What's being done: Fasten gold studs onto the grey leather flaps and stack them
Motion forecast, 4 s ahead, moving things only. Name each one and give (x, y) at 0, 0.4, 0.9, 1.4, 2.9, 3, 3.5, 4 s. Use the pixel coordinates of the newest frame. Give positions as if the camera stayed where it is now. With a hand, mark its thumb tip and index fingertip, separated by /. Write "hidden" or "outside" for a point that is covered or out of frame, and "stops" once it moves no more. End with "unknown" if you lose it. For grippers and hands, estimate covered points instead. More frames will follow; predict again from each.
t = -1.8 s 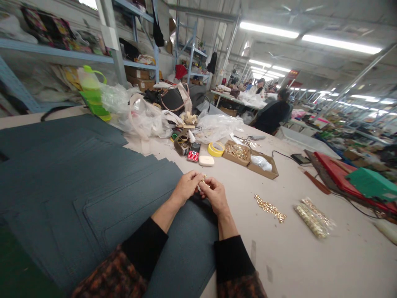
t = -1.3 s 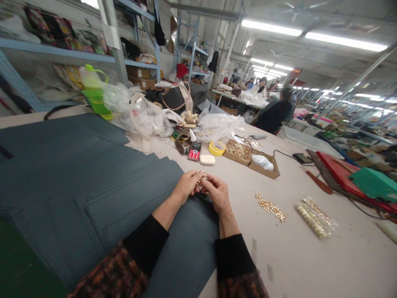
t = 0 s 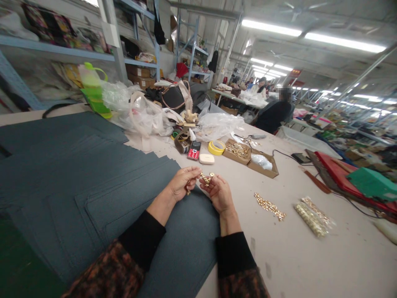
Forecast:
clear plastic strip with gold studs: (209, 178) (210, 178) (211, 179) (207, 183) (212, 183) (212, 184) (204, 185) (213, 193)
left hand: (202, 169)/(201, 173) (201, 170)/(199, 173) (205, 175)/(202, 172) (205, 180)/(203, 177) (205, 180)/(203, 179) (206, 180)/(203, 180) (203, 178)/(206, 178) (202, 175)/(204, 172)
right hand: (213, 177)/(211, 176) (205, 183)/(209, 176) (207, 181)/(212, 178) (208, 180)/(211, 178) (215, 179)/(215, 174) (215, 179)/(215, 174) (199, 182)/(197, 182) (210, 176)/(208, 180)

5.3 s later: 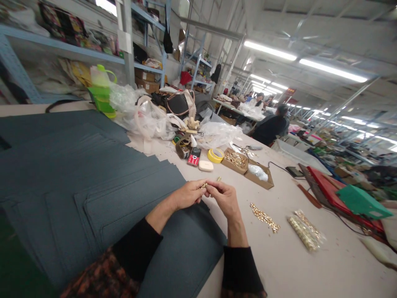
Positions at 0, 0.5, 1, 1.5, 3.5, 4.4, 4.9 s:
handful of gold studs: (203, 186) (205, 189) (197, 178) outside outside outside outside
grey leather flap: (181, 245) (181, 245) (181, 245) (166, 272) outside (210, 284) (211, 290)
left hand: (209, 191)/(215, 187) (208, 191)/(214, 192) (209, 183)/(207, 176) outside outside outside outside
right hand: (207, 186)/(204, 183) (206, 188)/(203, 184) (203, 183)/(201, 182) (150, 242)/(141, 247) (237, 276)/(231, 271) (276, 231)/(272, 231) (279, 237)/(273, 233)

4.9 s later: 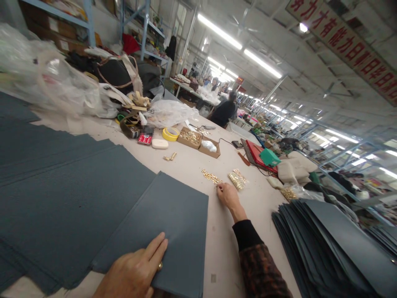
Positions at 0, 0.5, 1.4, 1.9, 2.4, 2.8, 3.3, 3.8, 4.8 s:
handful of gold studs: (160, 266) hidden hidden hidden (159, 269) (167, 293) (157, 280) (96, 291) outside
grey leather flap: (161, 233) (162, 231) (164, 227) (162, 229) (161, 223) (180, 236) (255, 238) stops
grey leather flap: (81, 207) (81, 207) (81, 207) (81, 207) (81, 207) (81, 207) (81, 207) (81, 207) (93, 271)
gold stud: hidden hidden (171, 239) (170, 242) (165, 232) (178, 242) (265, 255) stops
right hand: (219, 188)/(216, 187) (218, 185)/(216, 186) (167, 239)/(162, 245) (164, 241)/(165, 241) (197, 236)/(206, 216) (214, 248)/(212, 227) (226, 262)/(222, 249) (107, 277)/(100, 292) (89, 271)/(96, 269)

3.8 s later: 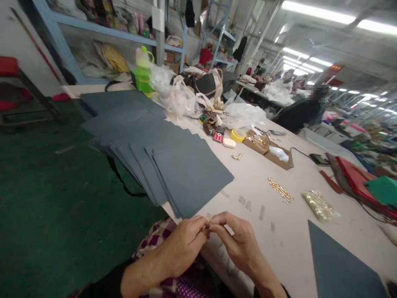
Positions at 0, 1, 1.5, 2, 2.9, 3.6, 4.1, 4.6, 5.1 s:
handful of gold studs: (204, 228) (167, 237) hidden hidden hidden hidden hidden hidden hidden
grey leather flap: (191, 175) (196, 216) (205, 216) (241, 225) (243, 226) (244, 227) (241, 228) (238, 223) (241, 226)
gold stud: hidden hidden hidden hidden hidden (269, 218) (224, 224) (224, 223) (257, 240)
left hand: (207, 230)/(212, 240) (186, 232)/(188, 218) (193, 222)/(196, 221) (206, 243)/(223, 223) (209, 249)/(225, 226) (212, 250)/(228, 228) (215, 249)/(225, 237) (219, 245)/(226, 238) (212, 242)/(226, 235)
right hand: (214, 223)/(211, 229) (196, 214)/(197, 216) (194, 213)/(197, 213) unknown

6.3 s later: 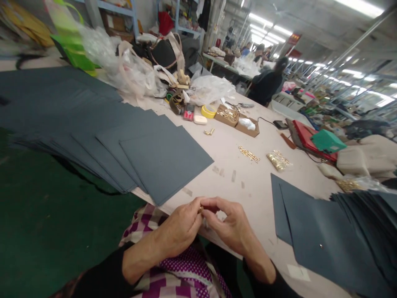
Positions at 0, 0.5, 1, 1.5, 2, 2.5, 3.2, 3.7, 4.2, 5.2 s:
handful of gold studs: (200, 210) (176, 213) (151, 217) (125, 220) (141, 211) hidden hidden hidden hidden hidden
grey leather flap: (166, 161) (166, 161) (166, 161) (168, 167) (173, 196) (178, 194) (213, 194) (218, 198) (218, 197) (214, 197)
left hand: (203, 212)/(214, 206) (185, 206)/(198, 201) (168, 205)/(180, 190) (143, 213)/(145, 206) (160, 205)/(166, 194) (164, 193)/(171, 191) (187, 206)/(200, 190) (182, 214)/(200, 196) (182, 216)/(201, 197) (192, 213)/(202, 201)
right hand: (207, 212)/(199, 207) (189, 205)/(178, 202) (172, 197)/(167, 198) (176, 176)/(172, 181) (171, 189)/(174, 191) (168, 188)/(173, 188) (205, 186)/(207, 187) (258, 160)/(257, 163) unknown

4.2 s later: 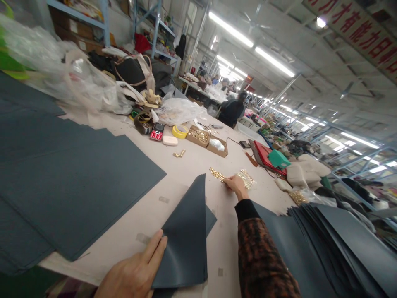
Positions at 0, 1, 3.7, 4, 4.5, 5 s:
handful of gold studs: hidden hidden hidden (164, 263) (90, 291) outside
grey leather flap: (185, 240) (172, 250) (277, 258) (230, 246) stops
gold stud: hidden (154, 245) (282, 269) (286, 288) hidden hidden
left hand: (133, 283)/(164, 242) (147, 276)/(164, 251) unknown

